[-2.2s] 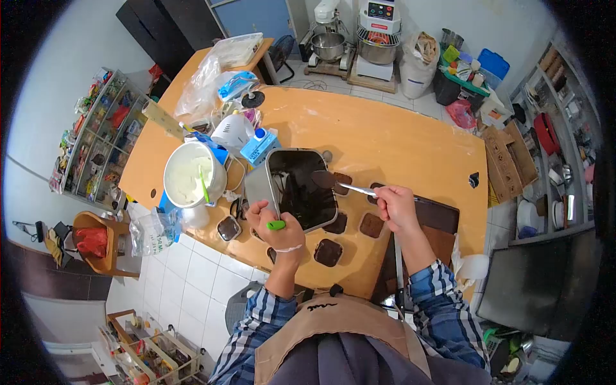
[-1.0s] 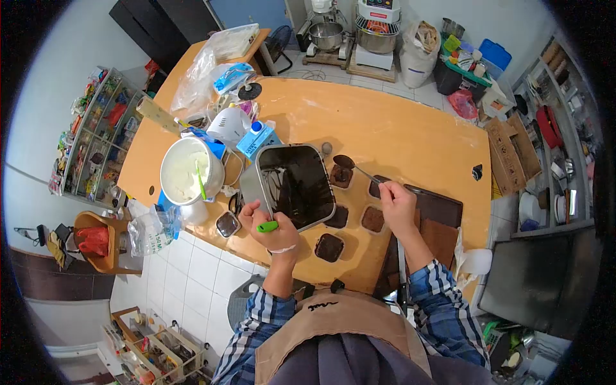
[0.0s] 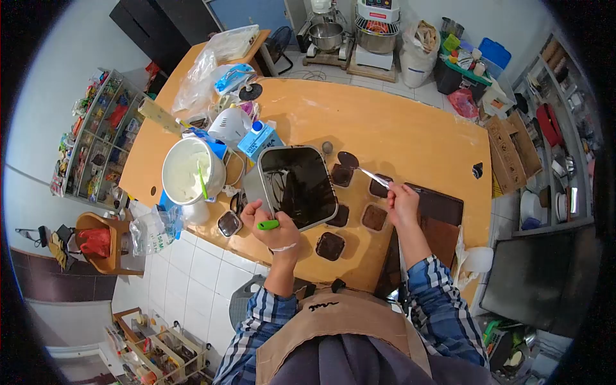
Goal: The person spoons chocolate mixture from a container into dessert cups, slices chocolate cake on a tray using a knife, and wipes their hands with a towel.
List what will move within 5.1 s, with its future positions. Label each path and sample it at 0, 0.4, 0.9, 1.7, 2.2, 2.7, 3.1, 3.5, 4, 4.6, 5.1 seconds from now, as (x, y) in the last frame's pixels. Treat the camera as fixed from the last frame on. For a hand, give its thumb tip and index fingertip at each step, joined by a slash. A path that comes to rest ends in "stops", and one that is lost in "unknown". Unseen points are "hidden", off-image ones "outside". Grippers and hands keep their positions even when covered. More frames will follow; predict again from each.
square metal pan of chocolate: (294, 188) (298, 187) (288, 202) (264, 220) (260, 224) (260, 227) stops
green spatula: (270, 224) (273, 225) (260, 247) (240, 272) (237, 274) (235, 276) stops
metal spoon: (365, 170) (342, 189) (326, 221) (303, 233) (301, 237) stops
square chocolate dessert cup: (341, 175) (341, 175) (341, 175) (341, 176) (340, 180) (343, 186) (345, 187) (347, 173) (349, 169) (341, 169) (336, 170)
left hand: (275, 216)/(271, 218) (278, 216)/(275, 220) (265, 234)/(261, 239) (243, 258)/(240, 266) (239, 261)/(238, 269) (239, 263)/(238, 273) (238, 264)/(237, 273) (237, 264)/(236, 274) (235, 265)/(235, 273) (234, 266)/(234, 272) (228, 261)/(233, 275)
right hand: (391, 182)/(392, 189) (367, 195)/(365, 201) (369, 182)/(372, 192) (350, 181)/(348, 187) (351, 179)/(351, 184) (356, 182)/(356, 191) (358, 183)/(358, 191) (362, 178)/(361, 180) (364, 176)/(362, 174) (355, 179)/(351, 180) (350, 181)/(347, 181)

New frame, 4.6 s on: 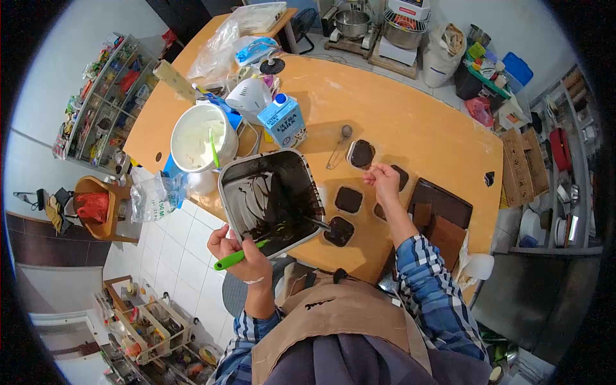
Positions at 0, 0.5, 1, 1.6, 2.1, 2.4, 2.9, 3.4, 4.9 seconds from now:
square chocolate dessert cup: (361, 154) (356, 154) (357, 154) (356, 156) (352, 161) (350, 165) (351, 168) (354, 169) (361, 172)

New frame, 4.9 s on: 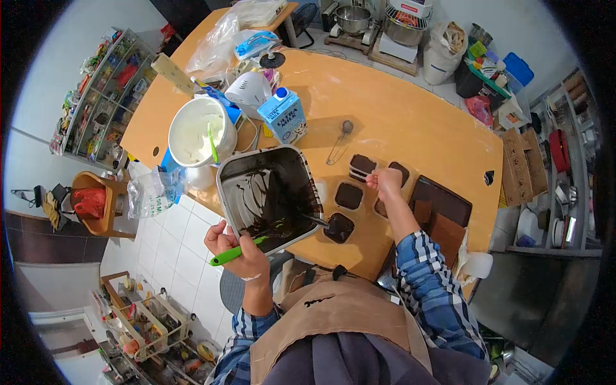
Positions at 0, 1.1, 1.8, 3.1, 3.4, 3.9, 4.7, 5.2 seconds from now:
square metal pan of chocolate: (269, 199) (270, 199) (270, 201) (278, 200) (288, 206) (309, 212) (325, 209) (346, 201)
green spatula: (237, 251) (238, 251) (236, 253) (244, 252) (257, 260) (277, 266) (298, 271) (309, 254)
metal spoon: (312, 218) (312, 218) (312, 219) (321, 222) (325, 231) (345, 213) (348, 230) (365, 218)
left hand: (238, 235)/(239, 247) (239, 234)/(240, 246) (240, 237)/(239, 248) (248, 237)/(248, 247) (261, 243)/(258, 253) (277, 251)/(276, 255) (299, 251)/(300, 251) (311, 238)/(312, 235)
right hand: (375, 170)/(373, 172) (378, 171)/(378, 173) (380, 171)/(376, 174) (350, 208)/(347, 210) (336, 232)/(339, 241) (355, 225)/(363, 228) (362, 232)/(360, 241) (391, 231)/(388, 240)

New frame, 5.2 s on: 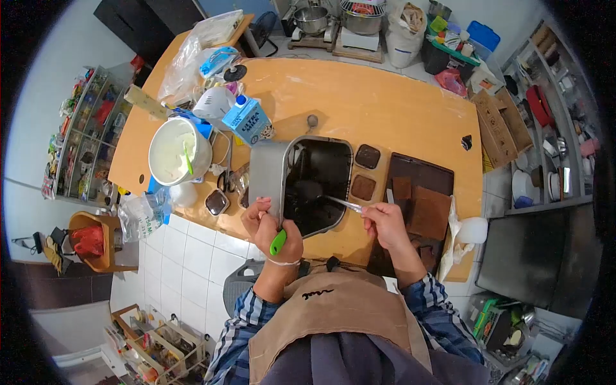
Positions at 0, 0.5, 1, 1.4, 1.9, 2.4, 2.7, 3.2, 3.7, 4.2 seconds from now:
square metal pan of chocolate: (305, 183) (320, 164) (316, 165) (319, 164) (322, 164) (324, 165) (324, 167) (324, 167) (328, 169) (312, 179)
green spatula: (279, 240) (300, 212) (292, 212) (295, 210) (299, 209) (301, 209) (301, 209) (301, 210) (300, 210) (271, 224)
metal spoon: (336, 200) (381, 194) (390, 193) (392, 191) (394, 193) (395, 193) (394, 194) (395, 192) (371, 187) (343, 209)
left hand: (279, 224)/(277, 220) (300, 199)/(298, 192) (293, 199)/(290, 195) (297, 198)/(293, 189) (299, 198)/(298, 189) (304, 197)/(300, 195) (304, 197)/(300, 195) (304, 198)/(302, 195) (304, 198)/(302, 190) (273, 209)/(272, 214)
right hand: (364, 209)/(363, 217) (411, 212)/(408, 220) (413, 214)/(409, 222) (414, 218)/(412, 220) (413, 223)/(416, 223) (413, 224)/(417, 224) (413, 223)/(416, 222) (415, 223)/(417, 222) (399, 209)/(393, 217) (397, 198)/(392, 204)

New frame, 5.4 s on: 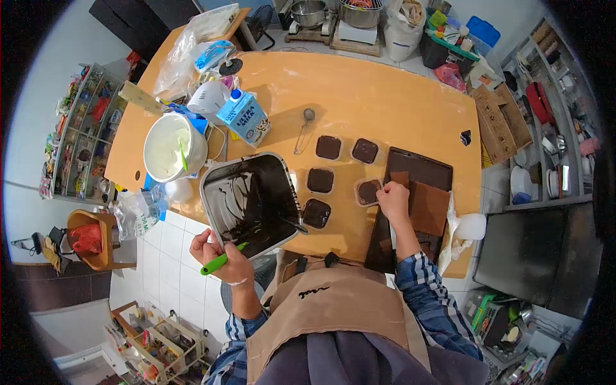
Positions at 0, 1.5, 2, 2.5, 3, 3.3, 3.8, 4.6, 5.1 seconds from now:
square metal pan of chocolate: (250, 204) (249, 205) (248, 206) (246, 207) (244, 209) (243, 209) (235, 211) (209, 245) (209, 282)
green spatula: (223, 259) (221, 259) (220, 259) (219, 260) (218, 261) (217, 261) (209, 264) (191, 300) (207, 332)
metal spoon: (293, 223) (292, 224) (291, 224) (289, 226) (287, 226) (286, 227) (277, 226) hidden hidden
square chocolate dessert cup: (369, 193) (360, 179) (351, 188) (356, 211) (362, 220) (358, 218) (359, 196) (355, 183) (355, 183)
left hand: (219, 243)/(223, 255) (219, 243)/(222, 254) (216, 243)/(221, 257) (214, 242)/(220, 258) (214, 245)/(219, 258) (215, 246)/(218, 259) (212, 251)/(211, 259) (193, 286)/(194, 297) (207, 320)/(207, 327)
right hand: (380, 191)/(385, 191) (375, 190)/(374, 188) (368, 196)/(367, 197) (373, 209)/(373, 211) (379, 214)/(378, 216) (375, 214)/(374, 217) (375, 200)/(373, 199) (374, 191)/(378, 185) (366, 193)/(371, 181)

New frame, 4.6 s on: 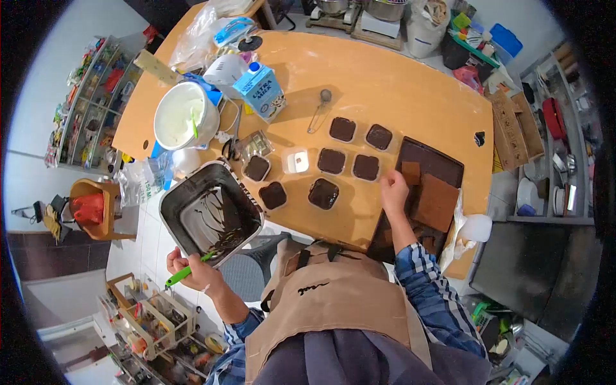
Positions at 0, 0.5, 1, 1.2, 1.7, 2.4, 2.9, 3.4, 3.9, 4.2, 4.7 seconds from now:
square metal pan of chocolate: (212, 214) (207, 254) (223, 261) (221, 272) (240, 303) (348, 272) (462, 153) (459, 120) (451, 120) stops
green spatula: (187, 270) (200, 306) (210, 310) (209, 316) (219, 336) (286, 307) (418, 158) (426, 114) (422, 116) (420, 117) (460, 137)
left hand: (190, 255)/(190, 267) (201, 293)/(201, 301) (214, 298)/(213, 307) (210, 305)/(211, 314) (225, 327)/(222, 333) (302, 296)/(292, 304) (429, 156)/(425, 149) (435, 113)/(432, 106) (432, 121)/(425, 118) (431, 126)/(419, 121) (459, 137)/(454, 125)
right hand: (384, 177)/(389, 173) (377, 178)/(383, 167) (426, 191)/(425, 188) (421, 218)/(420, 214) (391, 278)/(391, 274) (467, 288)/(466, 283) (493, 282)/(491, 281) (491, 298)/(490, 297) (488, 293)/(486, 293) (484, 290)/(484, 289) (483, 290)/(484, 289)

